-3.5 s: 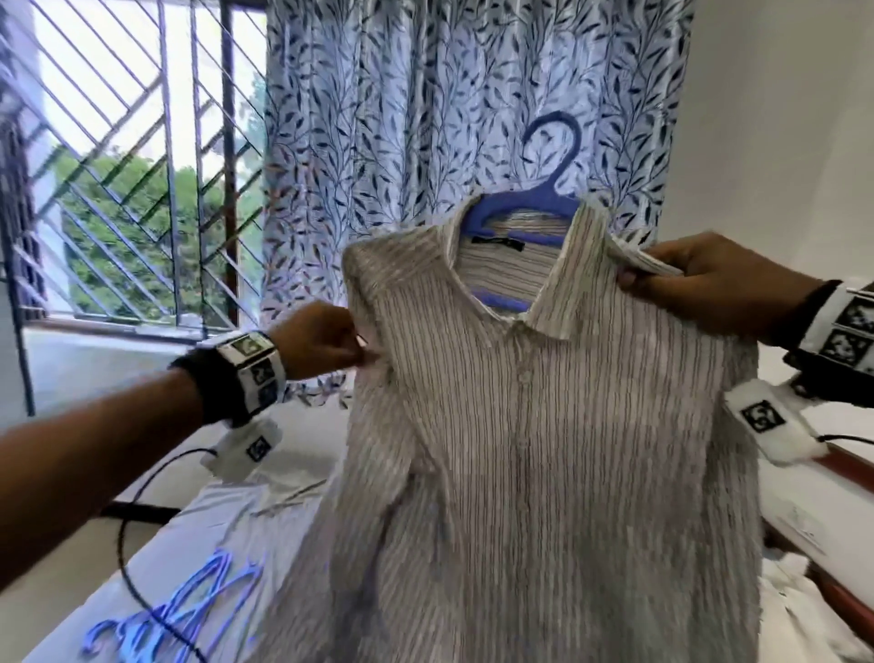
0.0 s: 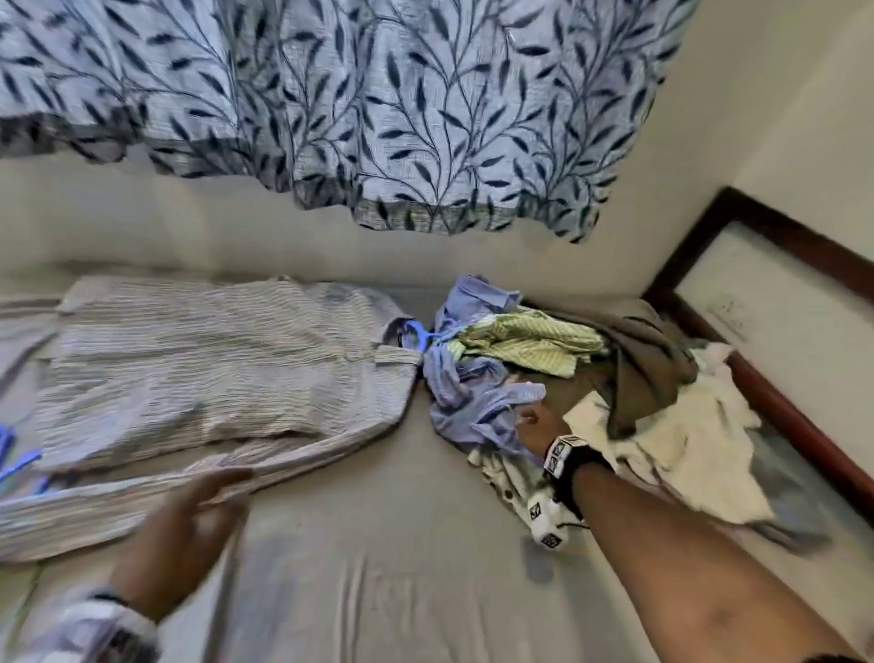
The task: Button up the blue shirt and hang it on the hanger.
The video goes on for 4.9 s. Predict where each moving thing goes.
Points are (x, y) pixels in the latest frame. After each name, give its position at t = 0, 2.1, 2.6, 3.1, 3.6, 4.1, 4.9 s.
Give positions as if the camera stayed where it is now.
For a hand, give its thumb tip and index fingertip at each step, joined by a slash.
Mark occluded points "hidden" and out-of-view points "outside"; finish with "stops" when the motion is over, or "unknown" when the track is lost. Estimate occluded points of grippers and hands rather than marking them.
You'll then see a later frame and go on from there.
blue pinstriped shirt: (475, 383) hidden hidden hidden hidden outside (582, 599)

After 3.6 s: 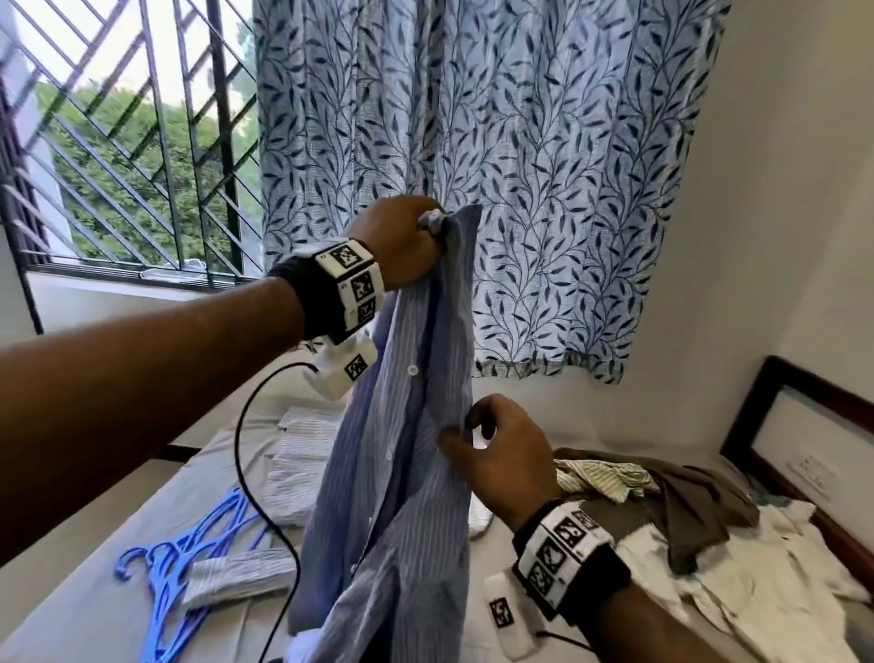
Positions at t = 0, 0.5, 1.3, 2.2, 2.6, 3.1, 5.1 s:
blue pinstriped shirt: (403, 472) (467, 470) (528, 491) (468, 618) (431, 639) (431, 639) (449, 598)
blue plastic hanger: (178, 563) (178, 563) (178, 563) (178, 563) (178, 563) (183, 571) (549, 528)
left hand: (436, 233)/(438, 242) (420, 316)/(419, 272) (493, 412)/(472, 415) (352, 493)/(371, 486) (203, 617)/(173, 625) (165, 649)/outside (424, 441)/(421, 447)
right hand: (444, 430)/(474, 430) (574, 339)/(571, 326) (572, 333)/(555, 324) (523, 527)/(532, 536) (511, 581)/(503, 567) (480, 593)/(470, 586) (603, 594)/(581, 580)

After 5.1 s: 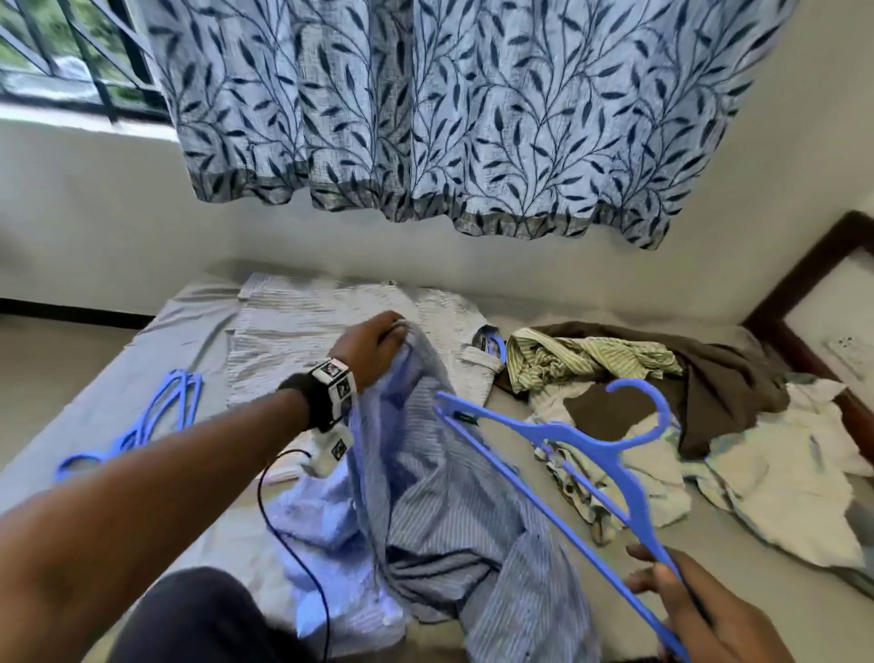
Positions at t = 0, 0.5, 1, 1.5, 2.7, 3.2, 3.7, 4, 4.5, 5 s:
blue pinstriped shirt: (437, 519) (442, 636) (422, 583) (320, 586) (401, 659) outside (442, 629) (457, 589) (461, 492) (459, 417)
blue plastic hanger: (580, 465) (532, 461) (658, 496) (567, 437) (618, 281) (578, 213) (499, 182) (567, 203) (510, 271) (503, 253)
left hand: (405, 330)/(403, 336) (493, 337)/(498, 343) (461, 353)/(490, 225) (388, 285)/(421, 229) (398, 287)/(325, 295) (350, 281)/(363, 253) (222, 243)/(230, 210) (314, 256)/(295, 247) (330, 372)/(315, 315) (404, 532)/(407, 522)
right hand: (655, 563)/(624, 541) (591, 573)/(550, 524) (639, 597)/(585, 557) (565, 524)/(553, 441) (657, 193)/(696, 301) (755, 381)/(628, 244) (806, 316)/(733, 246) (692, 332)/(644, 273) (578, 329)/(557, 291) (526, 272)/(541, 255)

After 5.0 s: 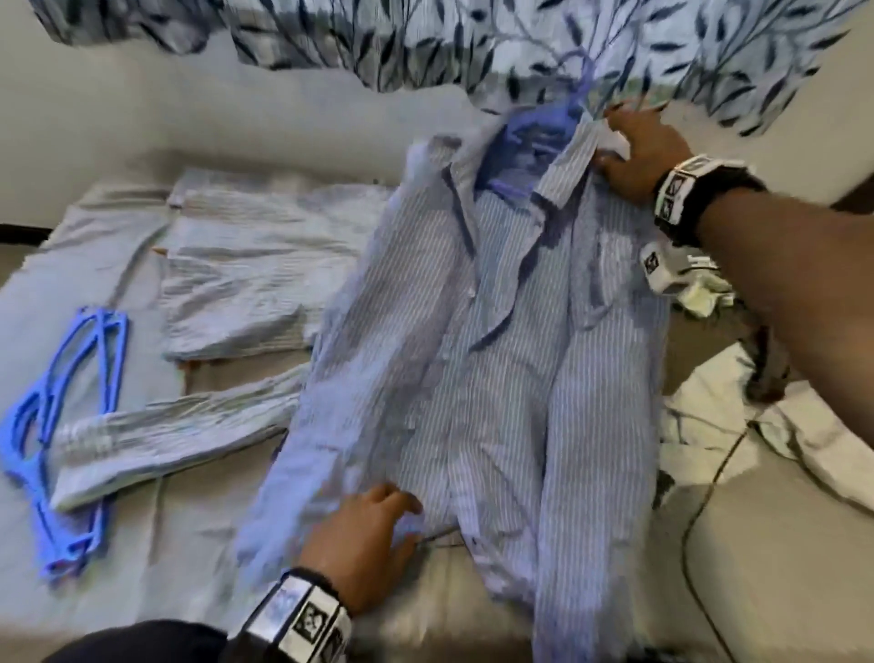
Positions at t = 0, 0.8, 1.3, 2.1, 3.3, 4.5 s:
blue pinstriped shirt: (485, 369) (466, 393) (471, 398) (473, 404) (491, 401) (486, 404)
blue plastic hanger: (546, 126) (517, 273) stops
left hand: (420, 534)/(421, 513) (350, 530)/(345, 512) (404, 559)/(407, 554) (430, 508)/(420, 502) (486, 493)/(477, 499) (468, 476)/(464, 499)
right hand: (589, 153)/(606, 127) (470, 576)/(487, 560) (494, 550)/(497, 545) (523, 519)/(519, 504) (502, 506)/(511, 507) (479, 495)/(483, 489)

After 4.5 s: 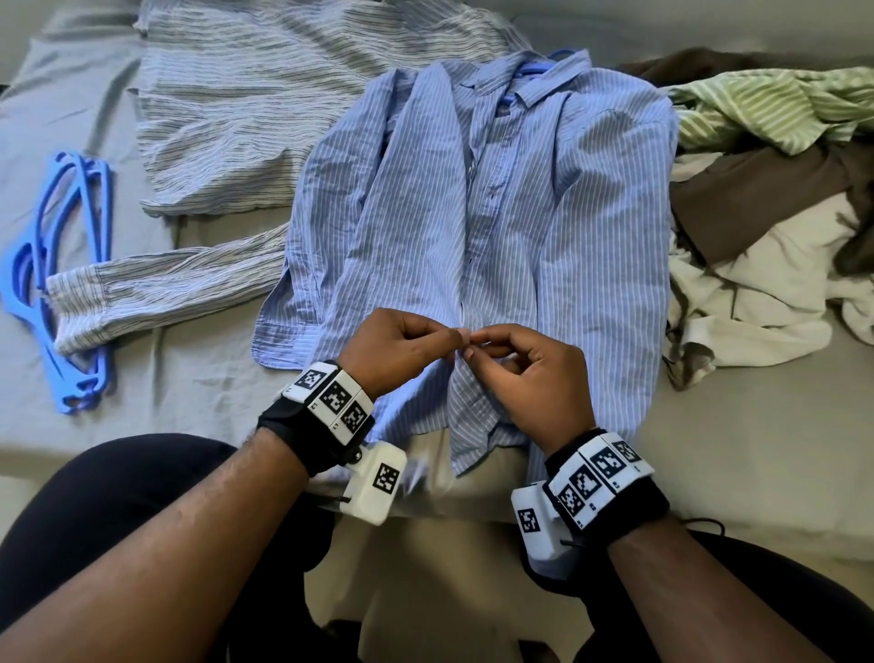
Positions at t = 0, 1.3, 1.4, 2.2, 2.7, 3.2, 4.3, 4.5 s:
blue pinstriped shirt: (485, 246) (476, 251) (477, 249) (496, 280) stops
left hand: (460, 329)/(453, 354) (458, 389)/(427, 410) (461, 411)/(432, 430) (493, 387)/(474, 395) (469, 417)/(451, 406) (502, 382)/(489, 388) (494, 354)/(493, 371) (494, 355)/(494, 368)
right hand: (470, 349)/(475, 343) (478, 365)/(477, 356) (482, 364)/(480, 362) (488, 420)/(515, 424) (509, 425)/(524, 430) (511, 398)/(534, 400) (503, 373)/(505, 362) (505, 370)/(505, 360)

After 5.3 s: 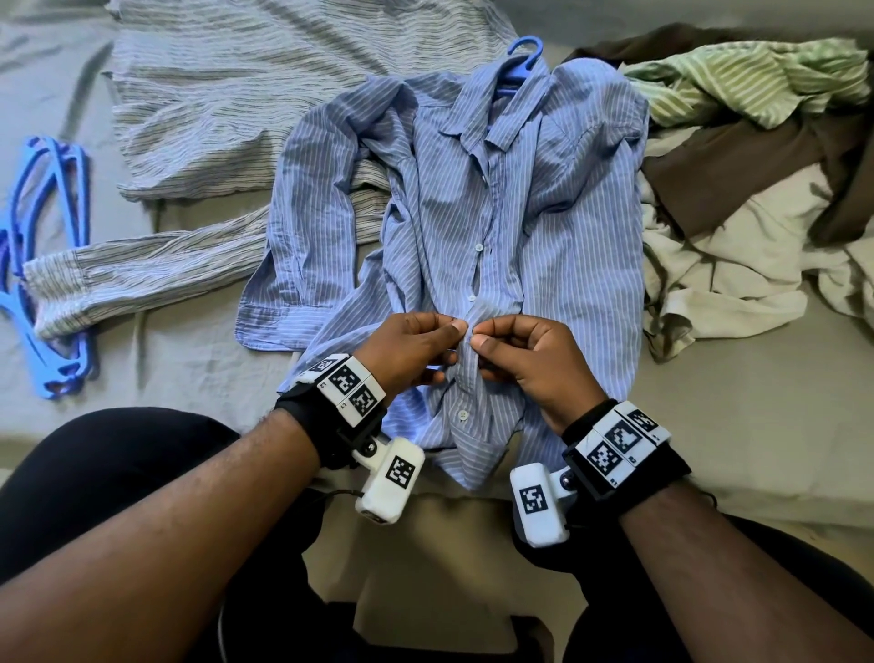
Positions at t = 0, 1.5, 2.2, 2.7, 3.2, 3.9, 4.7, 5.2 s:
blue pinstriped shirt: (475, 246) (477, 243) (479, 245) (479, 257) (480, 281) (484, 280) stops
left hand: (464, 322)/(466, 332) (464, 328)/(464, 322) (466, 330)/(467, 332) (479, 435)/(476, 421) (491, 396)/(474, 385) (484, 369)/(471, 378) (492, 344)/(479, 354) (486, 332)/(483, 343)
right hand: (477, 342)/(476, 337) (480, 331)/(482, 323) (481, 327)/(481, 321) (477, 365)/(497, 360) (498, 383)/(505, 391) (511, 373)/(523, 377) (504, 347)/(503, 348) (502, 337)/(506, 333)

